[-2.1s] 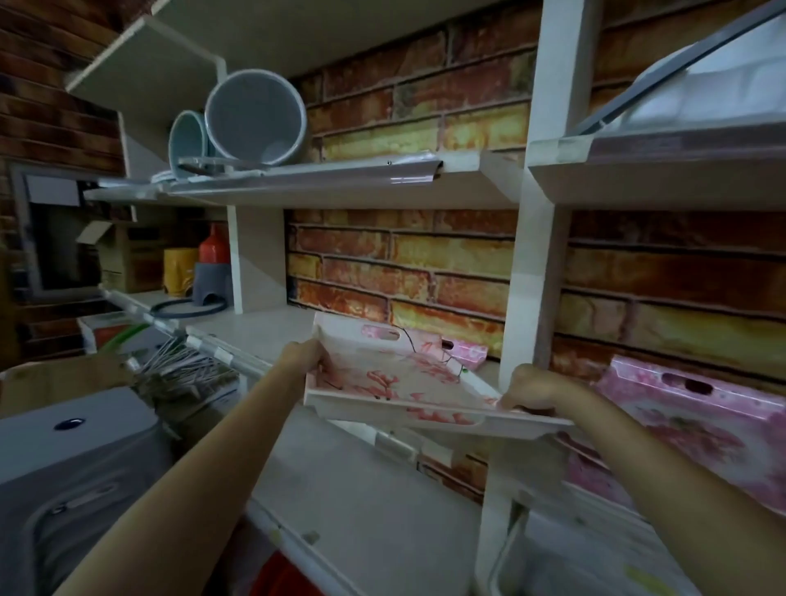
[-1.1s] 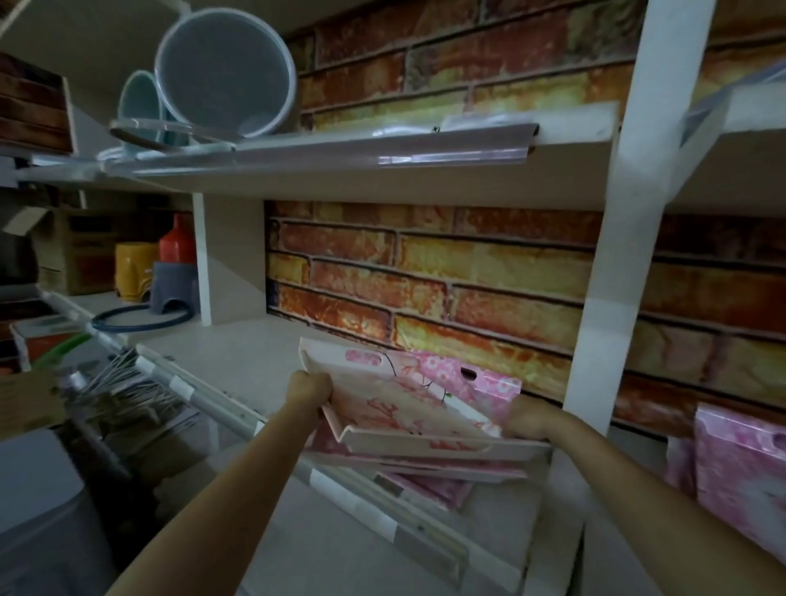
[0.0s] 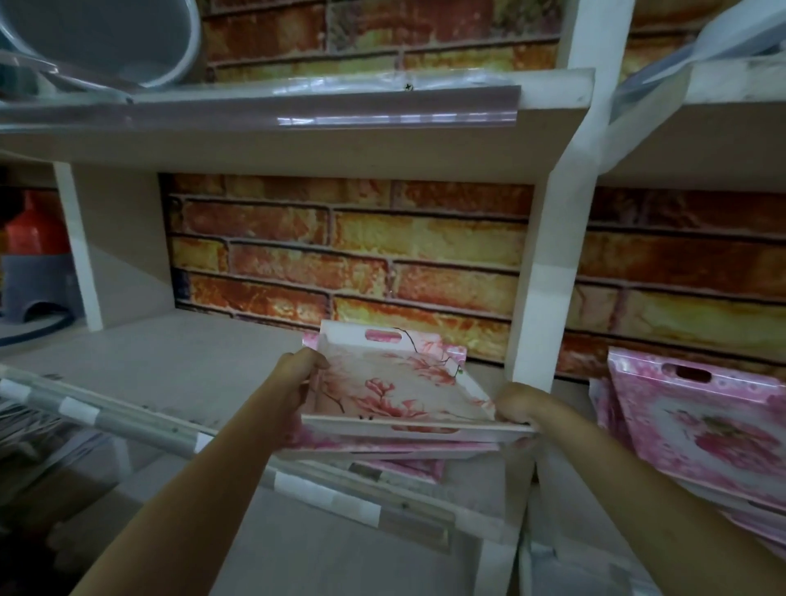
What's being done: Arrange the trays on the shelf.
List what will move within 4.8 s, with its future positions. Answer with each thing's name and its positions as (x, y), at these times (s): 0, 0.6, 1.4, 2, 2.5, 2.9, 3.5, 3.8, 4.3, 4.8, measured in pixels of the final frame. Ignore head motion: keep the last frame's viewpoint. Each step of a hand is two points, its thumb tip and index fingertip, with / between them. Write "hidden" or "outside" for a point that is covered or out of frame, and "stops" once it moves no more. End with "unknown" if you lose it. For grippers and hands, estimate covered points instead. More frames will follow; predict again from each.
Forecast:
left hand: (323, 368)/(325, 368) (330, 366)/(323, 370) (343, 377)/(332, 375) (479, 371)/(482, 375) (746, 453)/(765, 462) outside outside outside outside outside
right hand: (506, 418)/(500, 422) (485, 421)/(482, 422) (508, 430)/(507, 444) (587, 437)/(589, 455) outside outside outside outside outside outside

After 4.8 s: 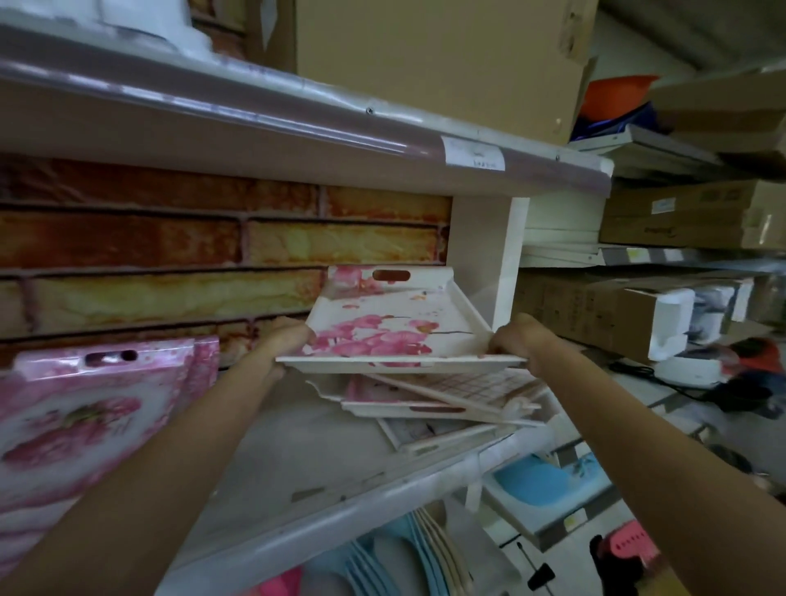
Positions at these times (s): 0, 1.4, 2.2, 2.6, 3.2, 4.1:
right hand: (488, 354)/(492, 347) outside outside outside outside outside

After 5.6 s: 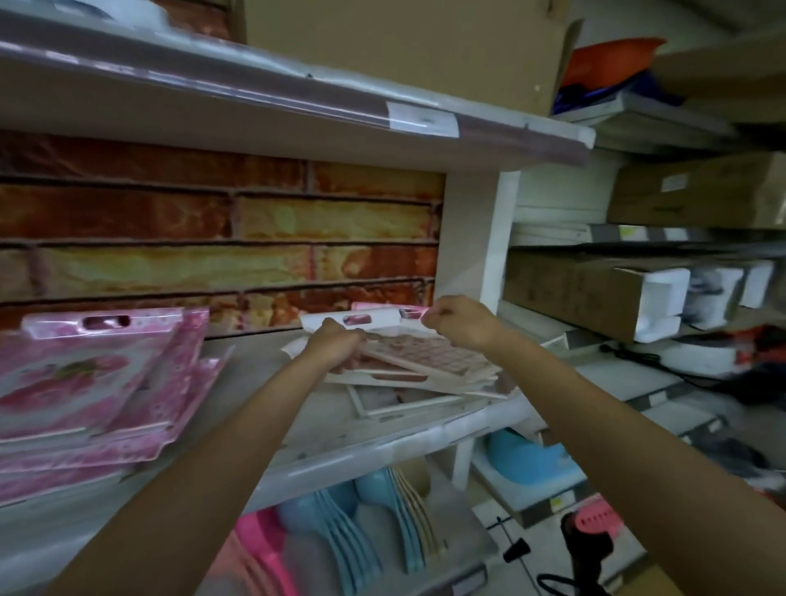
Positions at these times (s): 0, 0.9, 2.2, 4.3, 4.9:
plaid tray with brown flower: (411, 353) (420, 350) outside outside outside
right hand: (422, 315)/(429, 327) (469, 341)/(473, 333) (58, 450)/(58, 426) outside outside

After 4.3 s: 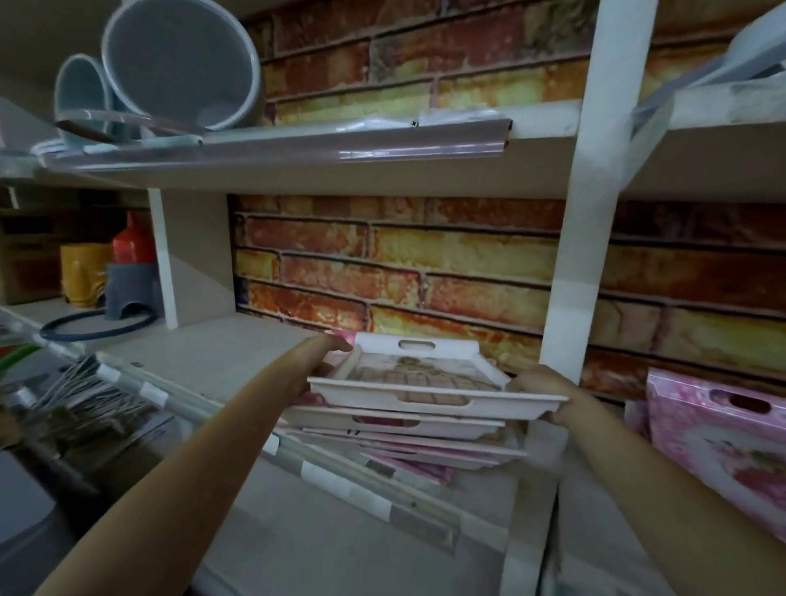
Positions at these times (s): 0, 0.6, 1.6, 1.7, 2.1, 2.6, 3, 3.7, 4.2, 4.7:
left hand: (352, 349)/(348, 362) (371, 352)/(375, 358) (615, 404)/(619, 409) (683, 430)/(695, 438) outside outside outside outside outside outside
right hand: (510, 393)/(513, 391) (485, 387)/(486, 397) (715, 467)/(708, 466) outside outside unknown

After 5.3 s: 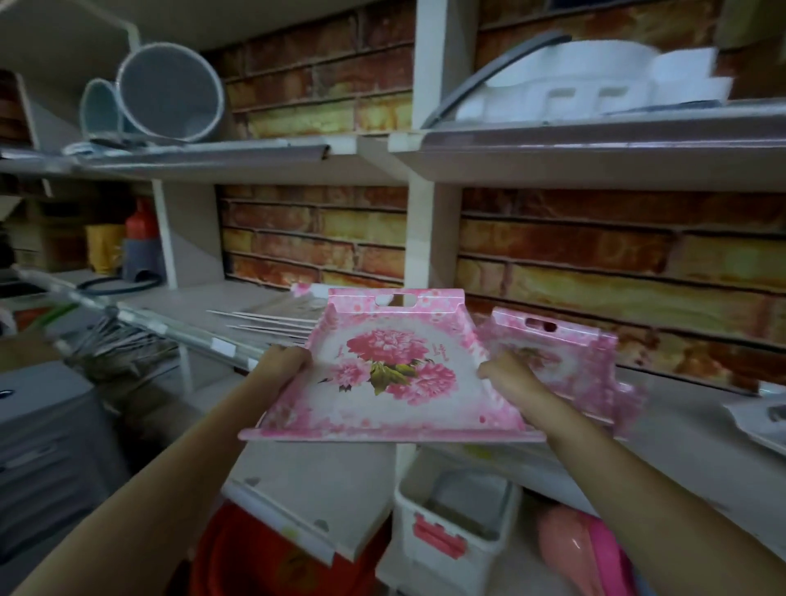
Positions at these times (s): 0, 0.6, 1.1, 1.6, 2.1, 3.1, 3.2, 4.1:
pink peony tray: (393, 371) (302, 328) (321, 305) (327, 298) (314, 299) (376, 300) stops
plaid tray with small roses: (764, 420) (764, 420) (764, 420) (764, 420) (764, 420) (764, 420) (764, 420) outside
left hand: (304, 363)/(307, 369) (241, 318)/(239, 326) (273, 294)/(284, 300) (302, 293)/(297, 295) (309, 288)/(309, 289) (562, 342)/(561, 342) (611, 360)/(613, 359) outside
right hand: (481, 375)/(483, 376) (376, 337)/(379, 342) (379, 317)/(378, 320) (390, 311)/(394, 313) (385, 316)/(383, 320) (627, 371)/(615, 374) (687, 388)/(677, 392) outside

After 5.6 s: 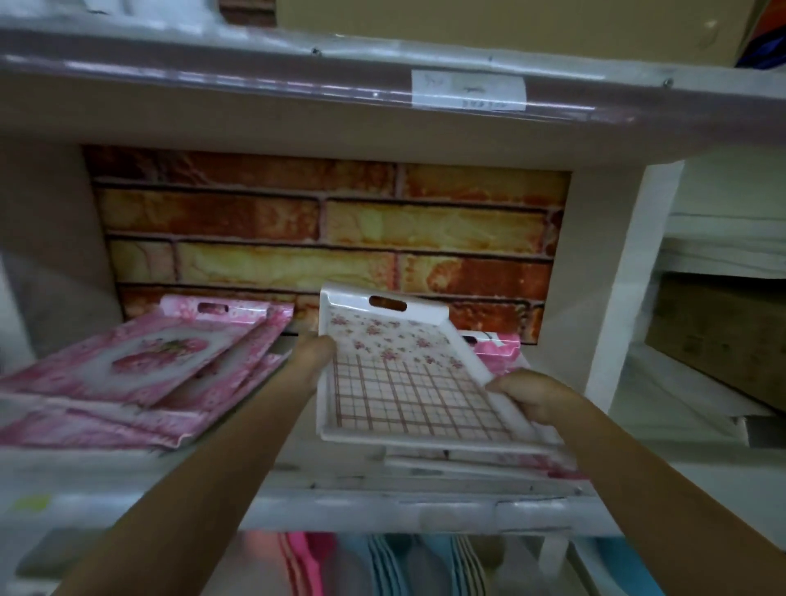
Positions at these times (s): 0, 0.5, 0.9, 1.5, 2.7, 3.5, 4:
plaid tray with small roses: (411, 379) (209, 401) outside outside outside outside outside
left hand: (329, 351)/(332, 344) (81, 401)/(79, 372) outside outside outside outside outside
right hand: (486, 394)/(484, 393) (316, 381)/(320, 380) (98, 405)/(112, 393) outside outside outside outside

